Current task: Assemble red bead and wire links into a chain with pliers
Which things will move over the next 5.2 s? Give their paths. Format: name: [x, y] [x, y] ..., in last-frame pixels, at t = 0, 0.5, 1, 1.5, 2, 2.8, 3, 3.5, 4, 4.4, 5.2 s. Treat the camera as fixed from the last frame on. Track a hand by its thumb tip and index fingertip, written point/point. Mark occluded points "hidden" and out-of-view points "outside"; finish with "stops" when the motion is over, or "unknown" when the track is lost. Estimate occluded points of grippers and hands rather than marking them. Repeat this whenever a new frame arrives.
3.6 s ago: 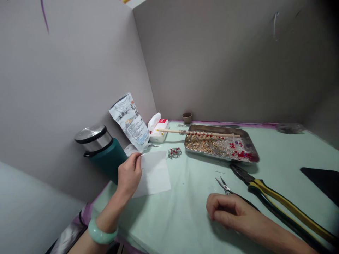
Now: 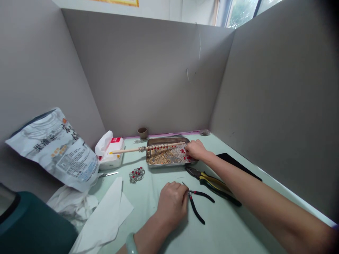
small red bead: hidden hidden [178, 178] [178, 180] [179, 178] [177, 177] [178, 178] [179, 179] [178, 177] [172, 173] [170, 175]
left hand: [185, 193]/[188, 195] [178, 177]/[179, 176] [180, 173]/[178, 181] [178, 174]/[177, 181] [182, 176]/[180, 177] [178, 173]/[177, 175] [178, 174]/[177, 176] [180, 174]/[178, 179] [179, 174]/[175, 182] [173, 171]/[172, 176] [171, 170]/[170, 178]
right hand: [188, 153]/[189, 154] [182, 163]/[181, 166] [182, 181]/[180, 185] [181, 182]/[181, 188] [180, 180]/[180, 186] [182, 180]/[180, 185] [181, 180]/[181, 186] [181, 179]/[181, 186] [181, 180]/[181, 186] [189, 169]/[186, 167] [183, 174]/[185, 178]

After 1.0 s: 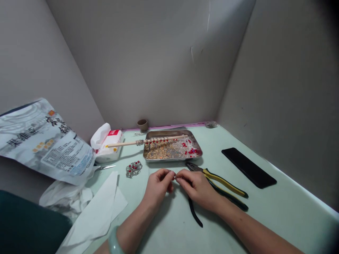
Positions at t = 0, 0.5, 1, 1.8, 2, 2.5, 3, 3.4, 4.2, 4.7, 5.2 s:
small black-handled needle-nose pliers: [191, 203] [191, 203] [191, 203] [191, 203] [191, 203] [191, 203] [191, 203] [191, 203] [191, 203] [191, 203] [188, 193]
small red bead: [175, 176] [174, 178] [175, 176] [174, 174] [174, 176] [175, 177] [174, 175] [169, 170] [167, 172] [174, 171] [175, 178]
short wire pin: [182, 173] [182, 173] [182, 173] [182, 173] [182, 173] [182, 173] [182, 173] [182, 173] [178, 173] [175, 172] [176, 181]
left hand: [176, 171]/[175, 179] [175, 172]/[173, 179] [178, 174]/[177, 175] [174, 171]/[174, 173] [174, 172]/[174, 174] [176, 172]/[174, 176] [175, 172]/[171, 180] [170, 168]/[169, 173] [168, 166]/[167, 175] [174, 172]/[174, 173] [174, 179]/[177, 181]
right hand: [179, 179]/[176, 184] [178, 181]/[177, 187] [177, 179]/[177, 185] [179, 179]/[176, 183] [178, 179]/[178, 185] [177, 177]/[178, 184] [177, 179]/[178, 185] [189, 165]/[186, 163] [183, 170]/[184, 174] [178, 170]/[178, 175] [188, 193]/[191, 191]

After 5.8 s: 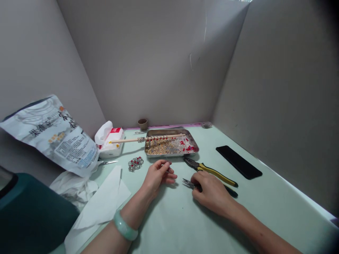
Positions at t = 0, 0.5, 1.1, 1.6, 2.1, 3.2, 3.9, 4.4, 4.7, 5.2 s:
small black-handled needle-nose pliers: [193, 186] [184, 158] [181, 166] [186, 165] stops
short wire pin: hidden hidden [173, 166] [179, 168] [182, 163] [179, 165] [181, 163] [180, 163] [179, 168] [171, 164]
left hand: [170, 163]/[170, 165] [170, 164]/[170, 166] [175, 166]/[172, 163] [178, 173]/[178, 164] [176, 171]/[171, 153] [177, 170]/[175, 159] [175, 169]/[170, 155] [176, 170]/[171, 156] [179, 171]/[179, 170] [172, 163]/[170, 163]
right hand: [199, 188]/[194, 187] [189, 153]/[182, 157] [181, 167]/[180, 169] [182, 167]/[183, 171] [182, 161]/[185, 165] [182, 163]/[182, 167] [183, 160]/[184, 164] [183, 161]/[183, 166] [181, 164]/[181, 168] [179, 181]/[178, 183]

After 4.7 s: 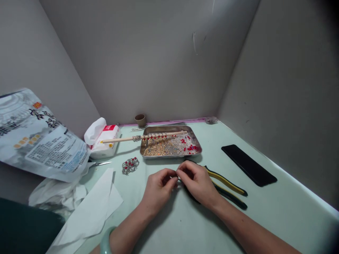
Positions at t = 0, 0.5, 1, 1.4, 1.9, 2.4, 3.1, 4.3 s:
short wire pin: [177, 174] [168, 169] [174, 173] [172, 169] [172, 171] [173, 173] [176, 169] [179, 166]
left hand: [177, 178]/[177, 175] [169, 168]/[167, 167] [174, 171]/[173, 171] [177, 172]/[176, 170] [176, 174]/[175, 169] [178, 175]/[173, 167] [176, 177]/[172, 161] [168, 183]/[168, 159]
right hand: [179, 170]/[179, 174] [177, 188]/[176, 189] [178, 172]/[177, 177] [175, 171]/[175, 176] [177, 172]/[174, 175] [177, 173]/[176, 176] [180, 169]/[179, 173] [181, 166]/[181, 171]

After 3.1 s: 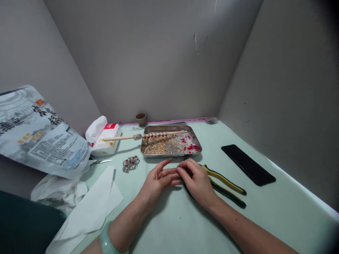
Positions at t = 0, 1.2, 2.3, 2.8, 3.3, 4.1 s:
left hand: [177, 175]/[172, 160] [169, 181]/[168, 158] [165, 165]/[165, 164] [161, 160]/[159, 172] [166, 160]/[160, 175] unknown
right hand: [180, 167]/[179, 172] [181, 165]/[181, 170] [185, 162]/[180, 161] [171, 168]/[162, 169] [186, 129]/[181, 129] [172, 123]/[173, 122]

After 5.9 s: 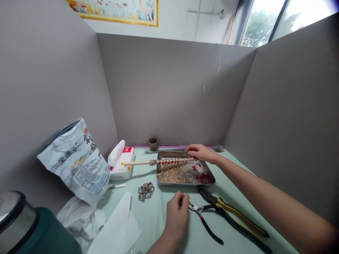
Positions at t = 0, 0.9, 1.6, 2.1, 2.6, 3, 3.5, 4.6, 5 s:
long thin silver wire: [179, 149] [187, 200] [191, 209] [190, 203] [192, 202] [195, 202] [198, 205] [189, 200] [185, 198]
left hand: [188, 194]/[184, 205] [187, 193]/[186, 190] [193, 199]/[192, 196] [192, 199]/[192, 198] [191, 196]/[191, 198] [192, 196]/[191, 201] [193, 197]/[193, 203] [194, 197]/[193, 196] [186, 191]/[188, 188]
right hand: [190, 153]/[186, 154] [196, 206]/[193, 207] [196, 213]/[189, 211] [196, 216]/[191, 214] [198, 202]/[194, 207] [204, 197]/[198, 204] [206, 206]/[200, 209] [193, 204]/[192, 214] [189, 212]/[188, 221]

